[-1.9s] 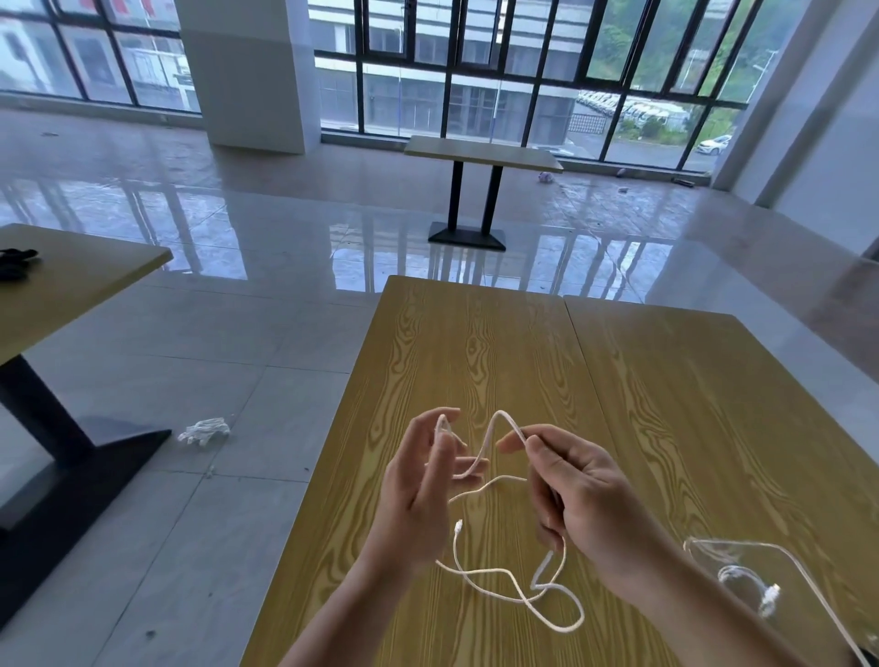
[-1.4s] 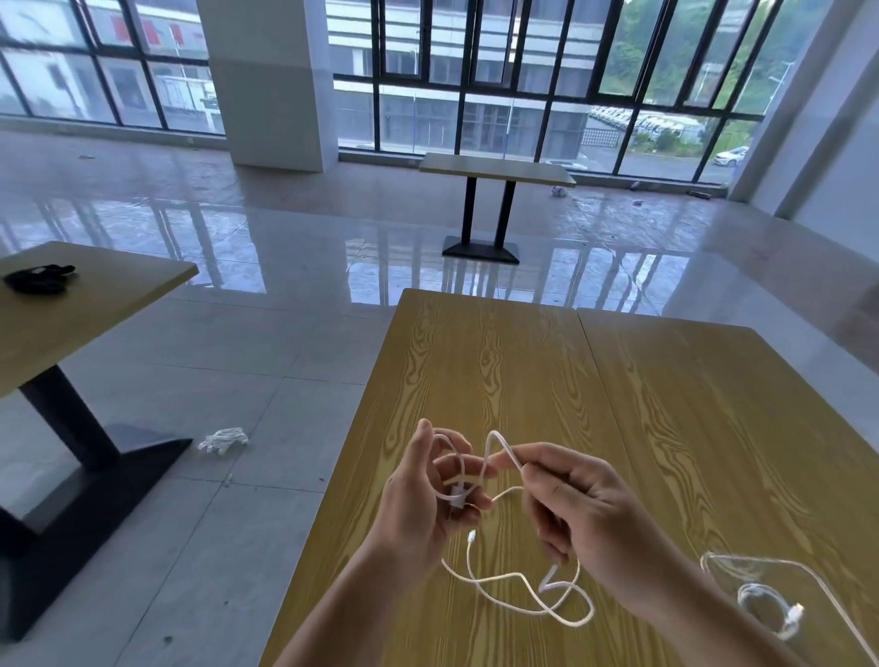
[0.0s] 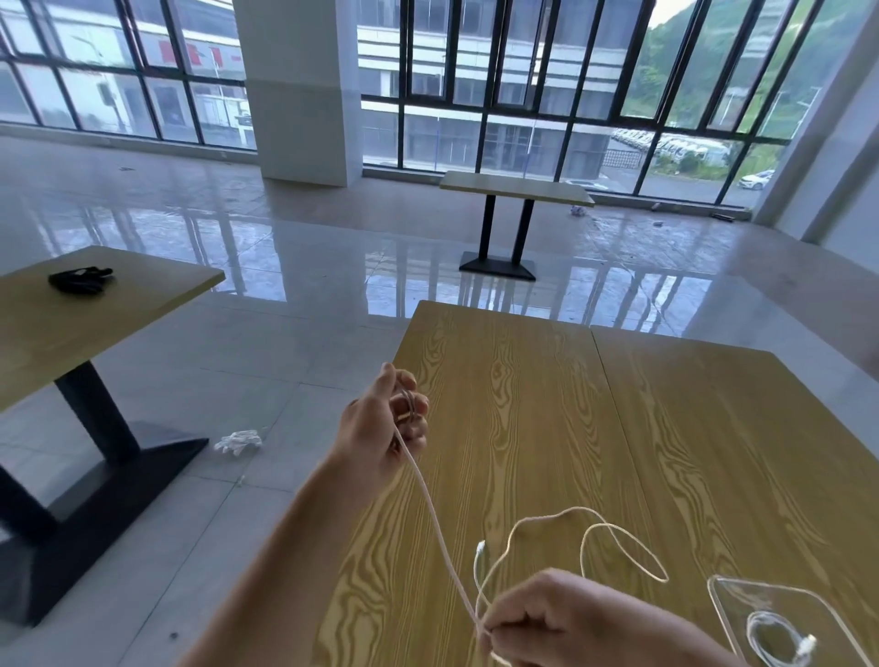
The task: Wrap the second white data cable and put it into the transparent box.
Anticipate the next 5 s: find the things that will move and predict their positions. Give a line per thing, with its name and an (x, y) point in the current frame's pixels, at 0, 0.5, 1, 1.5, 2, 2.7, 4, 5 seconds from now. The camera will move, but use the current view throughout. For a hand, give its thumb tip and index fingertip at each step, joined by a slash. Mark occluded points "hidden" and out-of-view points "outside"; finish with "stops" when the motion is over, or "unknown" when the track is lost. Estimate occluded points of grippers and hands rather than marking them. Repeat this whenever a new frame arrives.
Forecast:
white data cable: (437, 523) (475, 476) (475, 464) (458, 455) (465, 456) (404, 418) (454, 439) (468, 447)
left hand: (393, 365)/(418, 389) (423, 407)/(452, 434) (440, 418)/(467, 446) (434, 395)/(480, 426) (462, 397)/(486, 437) (373, 355)/(415, 377) (445, 391)/(477, 413) (466, 401)/(480, 427)
right hand: (482, 626)/(480, 652) (537, 475)/(528, 490) (506, 448)/(482, 444) (481, 477)/(484, 484) (456, 494)/(466, 514) (477, 591)/(470, 619) (477, 465)/(449, 469) (465, 480)/(462, 500)

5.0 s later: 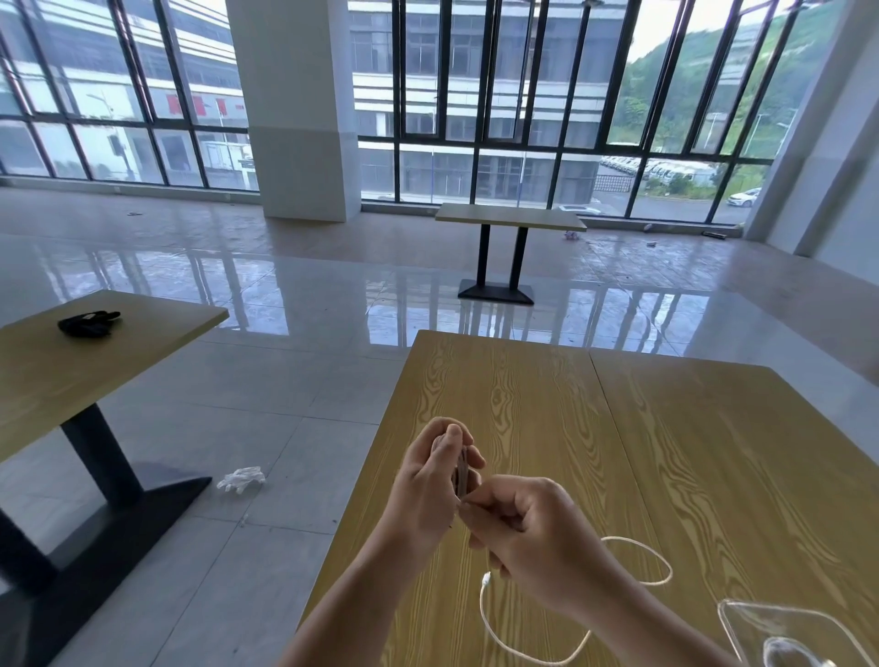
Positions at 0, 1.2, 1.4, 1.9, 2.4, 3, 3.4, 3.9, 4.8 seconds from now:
white data cable: (461, 474) (445, 477) (444, 469) (451, 470) (425, 444) (416, 440) (424, 460) (433, 457) (433, 474)
left hand: (458, 430)/(474, 454) (436, 423)/(463, 447) (435, 416)/(461, 432) (463, 415)/(468, 447) (417, 396)/(434, 416) (416, 394)/(430, 412) (422, 409)/(438, 428) (426, 405)/(445, 422) (428, 416)/(440, 436)
right hand: (460, 507)/(457, 527) (504, 466)/(472, 458) (484, 479)/(454, 460) (452, 492)/(459, 518) (457, 531)/(456, 555) (512, 494)/(509, 526) (489, 452)/(455, 443) (465, 453)/(440, 443) (452, 547)/(445, 568)

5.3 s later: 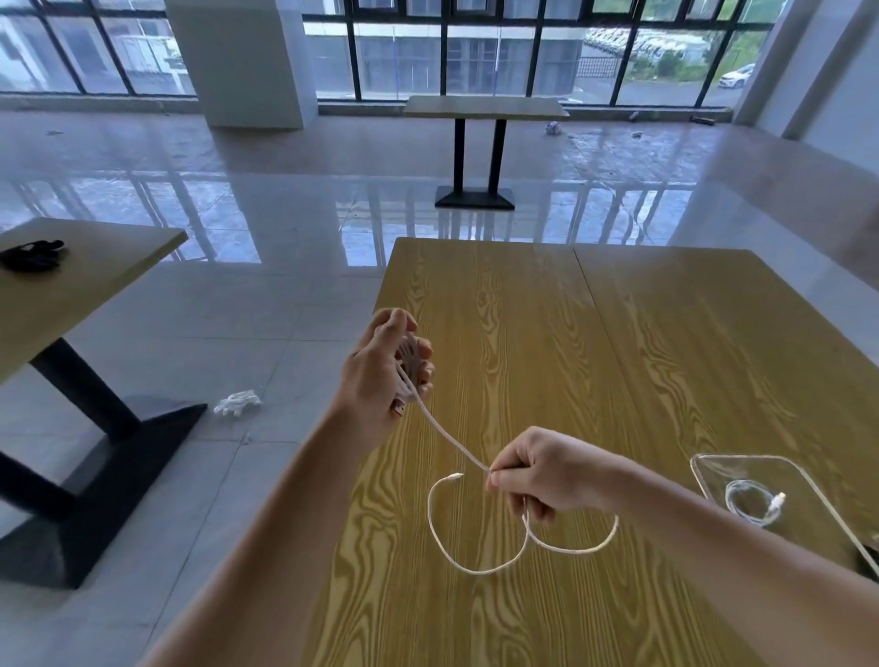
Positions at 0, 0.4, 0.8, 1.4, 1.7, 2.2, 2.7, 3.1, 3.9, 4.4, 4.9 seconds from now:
white data cable: (409, 369) (435, 396) (457, 392) (460, 365) (455, 367) (413, 355) (424, 351) (433, 373) (455, 376) (413, 347) (433, 355)
left hand: (401, 316)/(416, 332) (432, 343)/(445, 362) (454, 351)/(470, 362) (493, 343)/(483, 377) (490, 350)/(478, 376) (405, 311)/(413, 327) (432, 305)/(437, 324) (439, 328)/(448, 347) (461, 313)/(471, 345) (409, 309)/(415, 318) (441, 307)/(445, 323)
right hand: (498, 479)/(492, 499) (499, 394)/(488, 410) (494, 384)/(466, 386) (475, 398)/(465, 402) (475, 406)/(467, 402) (474, 461)/(471, 480) (507, 425)/(512, 451) (496, 362)/(482, 371) (460, 375)/(455, 373) (464, 436)/(450, 449) (502, 427)/(512, 450)

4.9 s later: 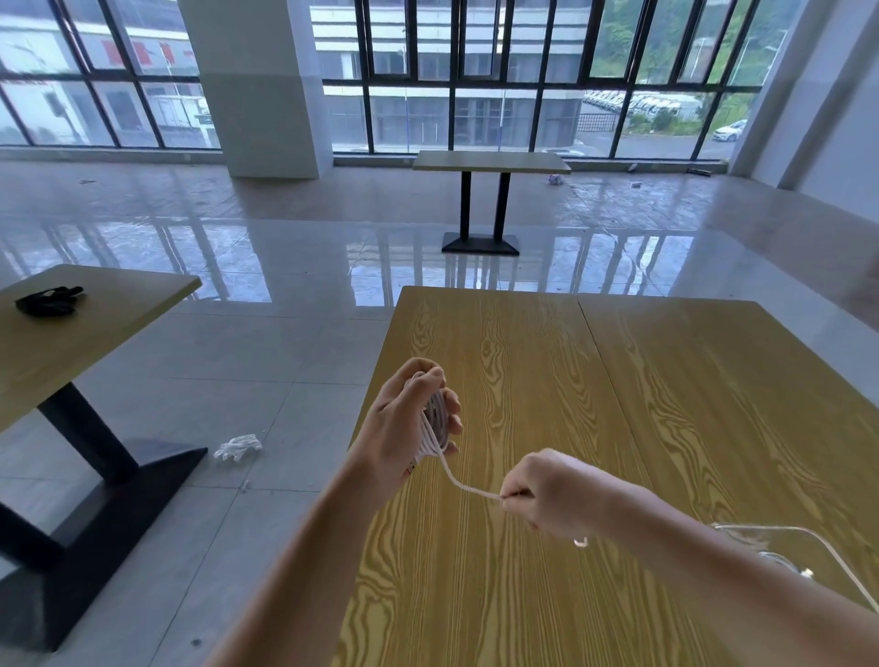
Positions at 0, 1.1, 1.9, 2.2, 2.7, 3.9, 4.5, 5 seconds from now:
white data cable: (433, 424) (429, 444) (464, 451) (455, 434) (453, 448) (455, 457) (466, 454) (430, 427)
left hand: (441, 378)/(444, 394) (428, 399)/(437, 413) (466, 386)/(484, 420) (490, 404)/(479, 422) (464, 399)/(468, 417) (468, 410)/(471, 429) (474, 390)/(486, 420) (432, 388)/(438, 392)
right hand: (504, 499)/(514, 525) (516, 430)/(489, 436) (469, 449)/(465, 461) (472, 454)/(451, 457) (468, 457)/(452, 464) (508, 430)/(491, 442) (474, 450)/(472, 459) (484, 490)/(463, 491)

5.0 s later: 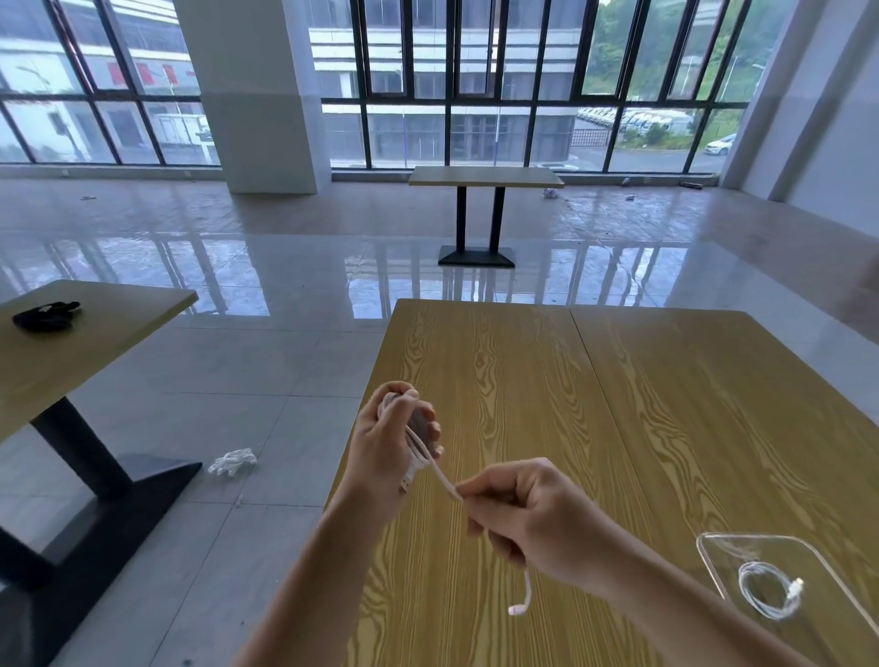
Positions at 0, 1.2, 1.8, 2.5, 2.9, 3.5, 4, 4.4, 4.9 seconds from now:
white data cable: (415, 437) (444, 473) (457, 478) (480, 493) (478, 494) (480, 462) (458, 458) stops
left hand: (418, 399)/(423, 403) (462, 419)/(463, 431) (469, 429)/(490, 419) (510, 465)/(519, 414) (504, 474)/(519, 411) (455, 415)/(477, 414) (424, 396)/(456, 422) (434, 396)/(457, 419) (436, 401)/(456, 419)
right hand: (466, 499)/(446, 500) (486, 447)/(491, 458) (515, 444)/(506, 467) (472, 472)/(478, 481) (464, 481)/(463, 487) (477, 446)/(497, 475) (479, 434)/(464, 446) (495, 452)/(490, 454) (463, 472)/(464, 441)

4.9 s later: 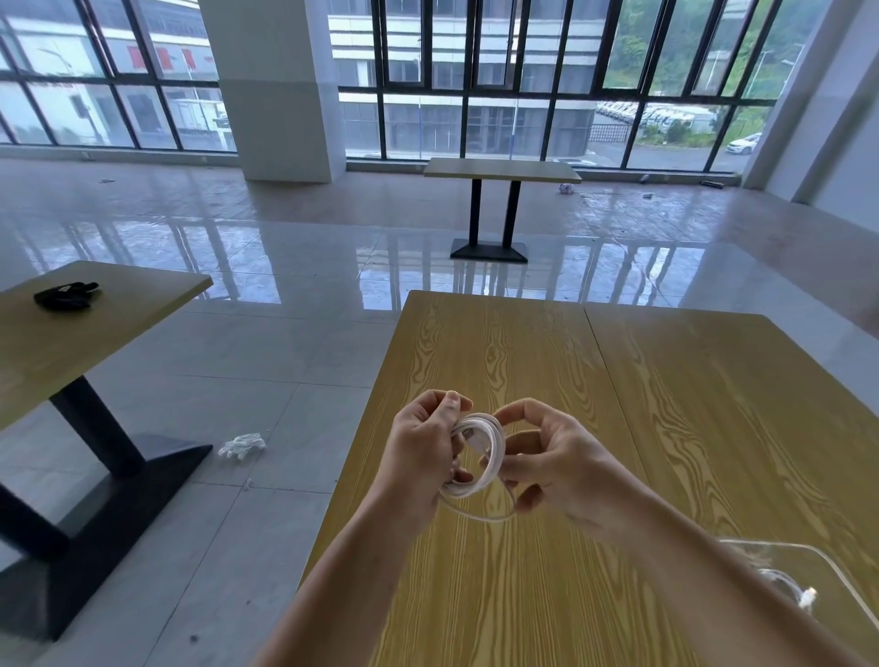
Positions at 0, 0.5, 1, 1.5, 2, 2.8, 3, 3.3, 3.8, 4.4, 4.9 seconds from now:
white data cable: (477, 457) (483, 462) (482, 464) (512, 477) (510, 483) (505, 476) (509, 471) (510, 471) (506, 495) (532, 488) (604, 534)
left hand: (452, 393)/(472, 412) (457, 394)/(472, 407) (457, 397)/(471, 407) (494, 394)/(511, 415) (494, 392)/(505, 421) (489, 395)/(477, 440) (487, 404)/(495, 430) (516, 471)/(512, 438) (503, 461)/(499, 457) (499, 462)/(502, 457) (589, 518)/(575, 507)
right hand: (478, 465)/(479, 434) (506, 451)/(493, 407) (504, 422)/(505, 420) (541, 409)/(556, 412) (496, 470)/(487, 464) (498, 467)/(496, 439) (509, 459)/(502, 439) (513, 455)/(513, 437) (507, 479)/(499, 457) (545, 468)/(542, 474) (610, 514)/(611, 506)

